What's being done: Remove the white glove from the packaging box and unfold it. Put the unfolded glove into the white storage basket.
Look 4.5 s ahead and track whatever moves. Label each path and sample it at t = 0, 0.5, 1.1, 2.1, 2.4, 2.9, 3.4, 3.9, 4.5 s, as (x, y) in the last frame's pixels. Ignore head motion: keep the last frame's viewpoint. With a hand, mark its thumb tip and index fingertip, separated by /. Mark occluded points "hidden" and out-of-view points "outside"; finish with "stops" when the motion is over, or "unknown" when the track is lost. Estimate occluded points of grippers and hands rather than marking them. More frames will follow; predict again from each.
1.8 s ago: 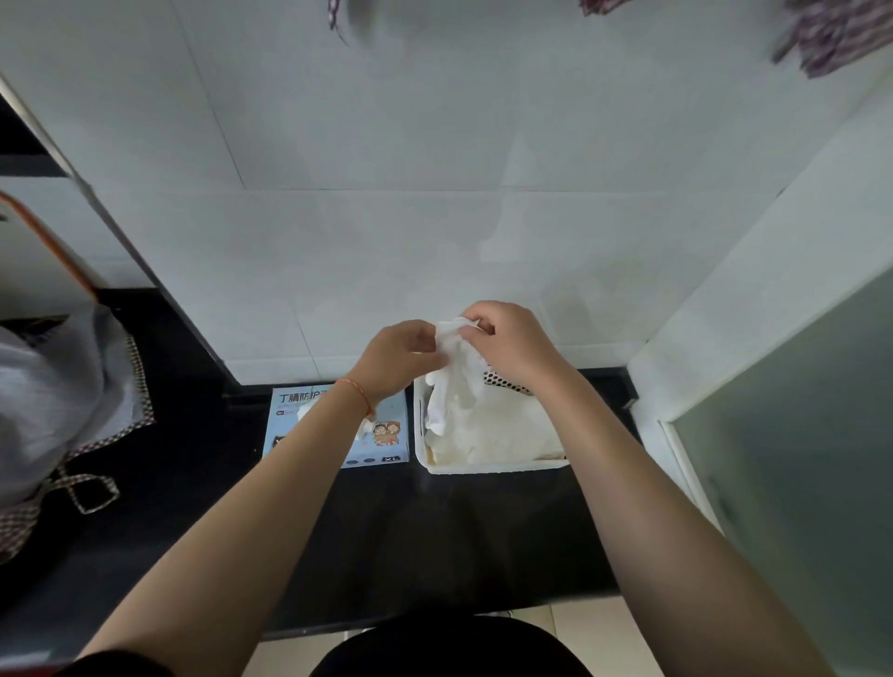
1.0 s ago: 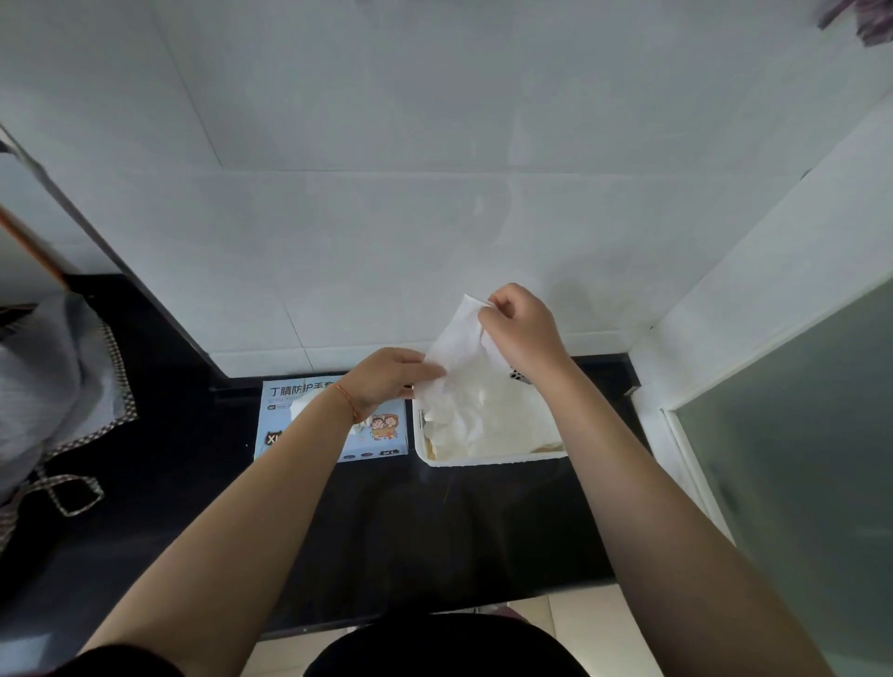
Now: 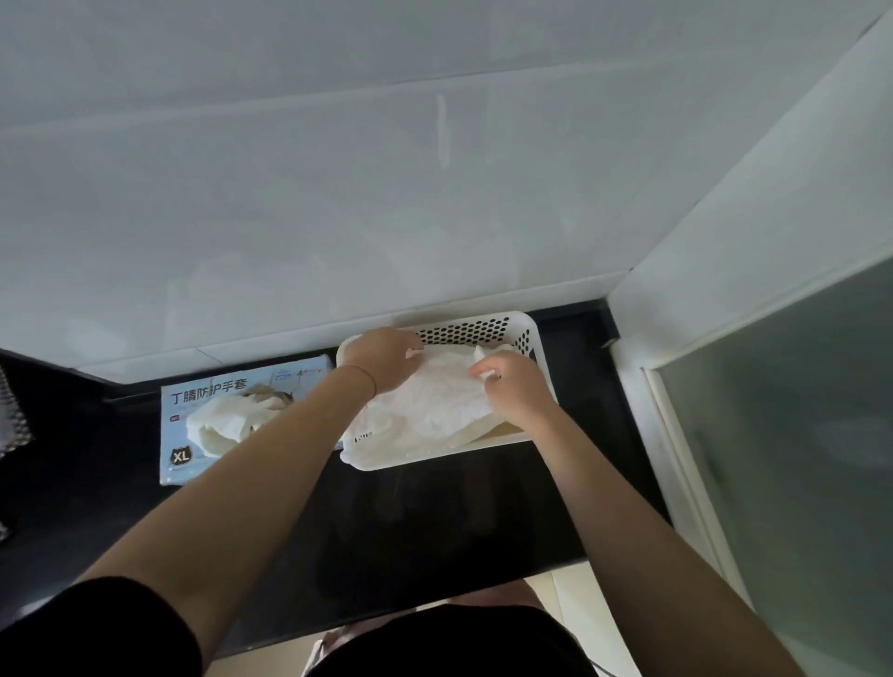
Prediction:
white disposable glove: (430, 399) (458, 396) (406, 422) stops
white disposable glove: (230, 420) (230, 420) (230, 420) (223, 416) (225, 412) (207, 403) (227, 414) (207, 404) (174, 381)
left hand: (420, 348)/(421, 345) (447, 391)/(437, 357) (366, 358)/(366, 358) (183, 378)/(177, 392) (189, 410)/(171, 409) (129, 373)/(133, 409) (207, 441)/(185, 413) (138, 356)/(156, 363) (55, 315)/(153, 335)
right hand: (496, 376)/(470, 367) (504, 377)/(490, 361) (425, 363)/(419, 366) (210, 382)/(208, 390) (201, 372)/(208, 373) (182, 353)/(208, 364) (195, 391)/(205, 392) (187, 362)/(199, 368) (155, 319)/(199, 355)

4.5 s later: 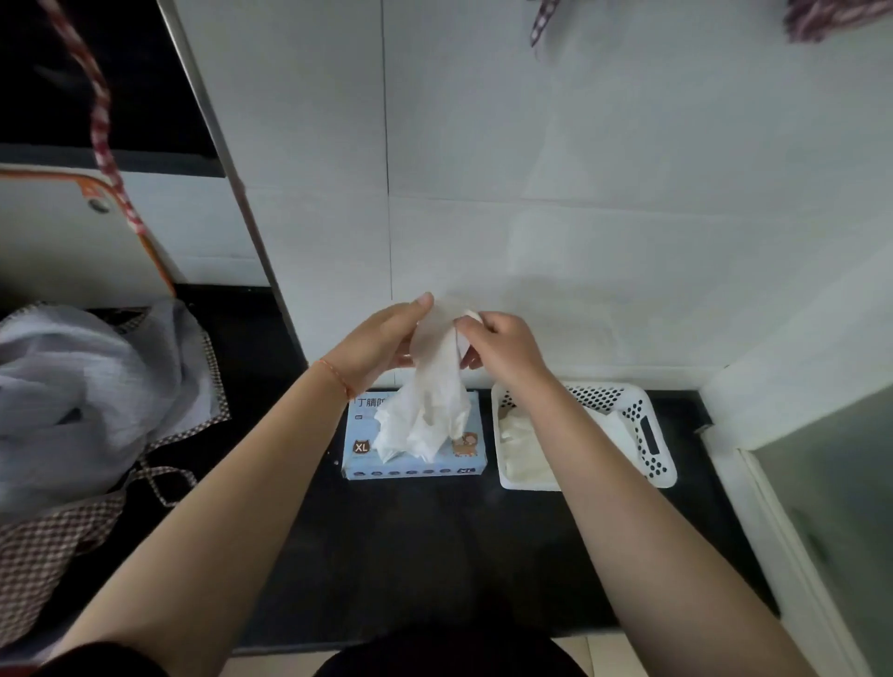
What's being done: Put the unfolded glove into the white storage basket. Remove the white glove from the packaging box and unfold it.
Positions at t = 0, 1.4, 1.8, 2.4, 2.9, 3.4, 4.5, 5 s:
white disposable glove: (438, 366) (544, 388) (548, 439) (567, 444) (582, 435) (587, 435) (590, 436) (580, 435)
left hand: (440, 298)/(449, 329) (514, 357)/(496, 367) (526, 395)/(533, 402) (555, 408)/(555, 401) (552, 415)/(554, 394) (554, 418)/(560, 396) (572, 471)/(556, 407) (556, 475)/(546, 409)
right hand: (459, 318)/(467, 349) (579, 362)/(580, 368) (586, 427)/(589, 423) (615, 435)/(590, 419) (626, 431)/(601, 407) (624, 430)/(597, 408) (624, 433)/(615, 422) (608, 445)/(596, 418)

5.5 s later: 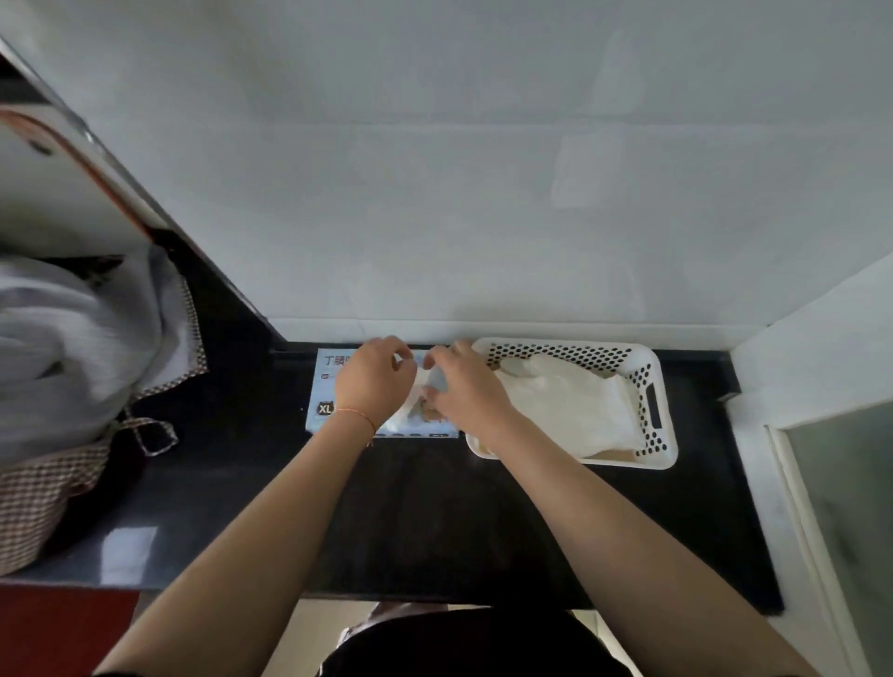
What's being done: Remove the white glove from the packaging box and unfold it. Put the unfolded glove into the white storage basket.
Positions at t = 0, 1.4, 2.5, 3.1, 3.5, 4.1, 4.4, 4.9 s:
white disposable glove: (412, 395) (447, 366) (511, 397) (504, 389) (521, 382) (554, 404) (593, 400) (617, 398)
left hand: (404, 359)/(409, 358) (426, 323)/(433, 315) (492, 351)/(484, 339) (496, 357)/(459, 357) (494, 379)/(478, 375) (522, 365)/(518, 361) (546, 363)/(544, 345) (549, 398)/(538, 363)
right hand: (428, 386)/(427, 362) (440, 278)/(444, 295) (508, 320)/(529, 324) (519, 324)/(525, 317) (557, 331)/(559, 327) (605, 393)/(577, 381) (629, 402)/(604, 383) (624, 403)/(610, 383)

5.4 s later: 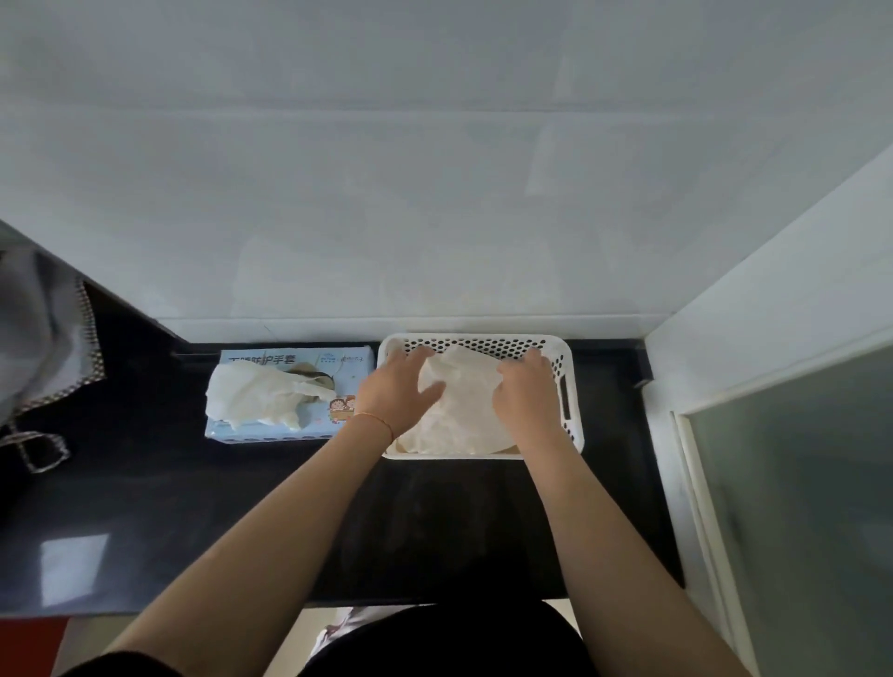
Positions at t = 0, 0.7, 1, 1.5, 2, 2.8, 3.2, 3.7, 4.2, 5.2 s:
white disposable glove: (460, 402) (288, 451) (288, 451) (288, 451) (288, 451) (288, 451) (288, 451) (288, 451) hidden hidden
white disposable glove: (258, 392) (229, 397) (217, 389) (189, 344) (181, 364) (182, 374) (294, 367) (381, 378) (464, 402) (448, 409)
left hand: (440, 381)/(430, 351) (205, 387)/(210, 376) (217, 341)/(228, 334) (242, 331)/(238, 297) (218, 288)/(201, 333) (257, 328)/(249, 336) (328, 354)/(311, 368) (375, 354)/(368, 364) (453, 367)/(446, 358) (423, 371)/(422, 355)
right hand: (513, 380)/(504, 367) (290, 388)/(283, 378) (264, 373)/(272, 345) (237, 297)/(259, 331) (254, 313)/(254, 280) (242, 331)/(263, 307) (373, 330)/(367, 322) (453, 346)/(458, 339) (526, 396)/(510, 390) (500, 372)/(494, 373)

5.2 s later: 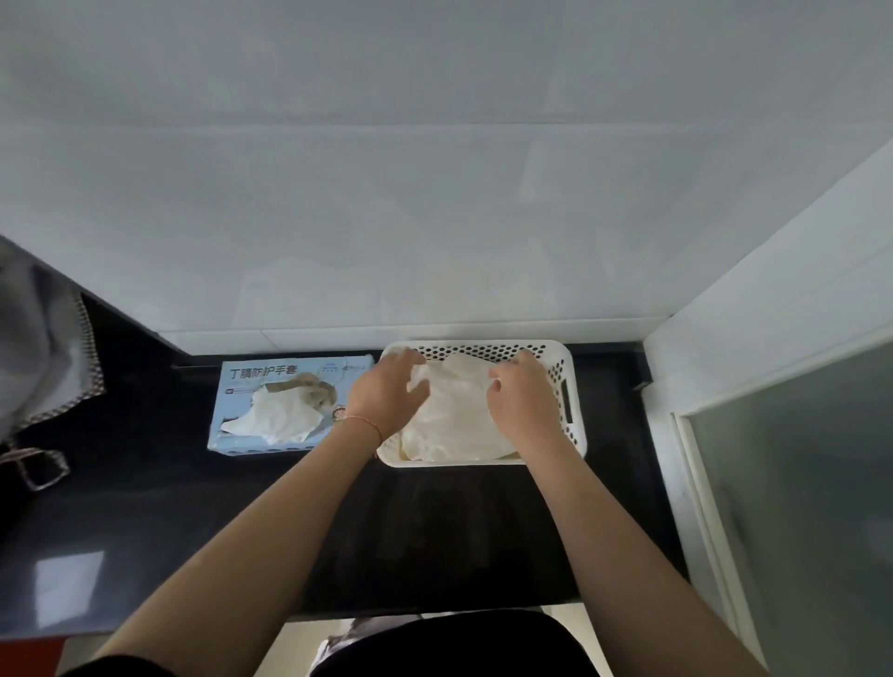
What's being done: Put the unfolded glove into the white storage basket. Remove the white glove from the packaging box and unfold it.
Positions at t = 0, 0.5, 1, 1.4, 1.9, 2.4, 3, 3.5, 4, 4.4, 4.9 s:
white disposable glove: (276, 415) (289, 417) (258, 367) (295, 375) (293, 377) (268, 405) (315, 388) (372, 417) (461, 410) (474, 408) (473, 408)
left hand: (425, 379)/(423, 362) (259, 415)/(252, 413) (235, 317)/(235, 341) (247, 318)/(266, 329) (251, 342)/(260, 356) (280, 372)/(294, 369) (311, 381)/(297, 400) (371, 373)/(370, 379) (453, 362)/(446, 350) (438, 357)/(434, 348) (451, 430)/(446, 375)
right hand: (501, 378)/(495, 378) (321, 413)/(315, 428) (234, 392)/(271, 347) (304, 338)/(308, 358) (320, 336)/(338, 363) (289, 345)/(292, 352) (353, 327)/(355, 334) (455, 371)/(462, 346) (537, 397)/(514, 380) (544, 395)/(528, 375) (496, 410)/(495, 373)

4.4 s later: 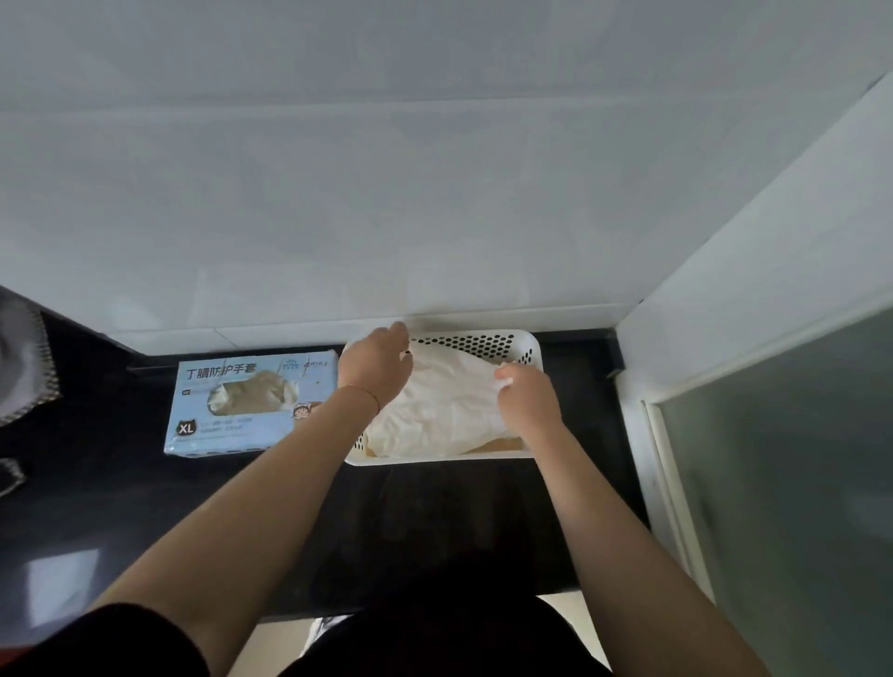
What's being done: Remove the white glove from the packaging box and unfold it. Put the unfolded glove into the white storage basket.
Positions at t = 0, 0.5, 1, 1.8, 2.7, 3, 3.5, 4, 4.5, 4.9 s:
white disposable glove: (440, 402) (439, 402) (404, 407) stops
white disposable glove: (254, 394) (254, 394) (254, 394) hidden (243, 389) (268, 389) (224, 363) (225, 372) (185, 338) (166, 397)
left hand: (404, 350)/(399, 340) (419, 424)/(415, 368) (362, 360)/(353, 369) (213, 446)/(210, 354) (221, 445)/(214, 352) (240, 405)/(247, 388) (188, 371)/(190, 358) (208, 375)/(197, 382) (144, 304)/(152, 325) (156, 336)/(194, 342)
right hand: (513, 385)/(498, 365) (465, 402)/(464, 365) (432, 366)/(431, 365) (178, 399)/(187, 389) (283, 364)/(280, 384) (268, 378)/(285, 370) (243, 340)/(249, 351) (263, 393)/(261, 392) (250, 428)/(245, 398) (209, 296)/(216, 311)

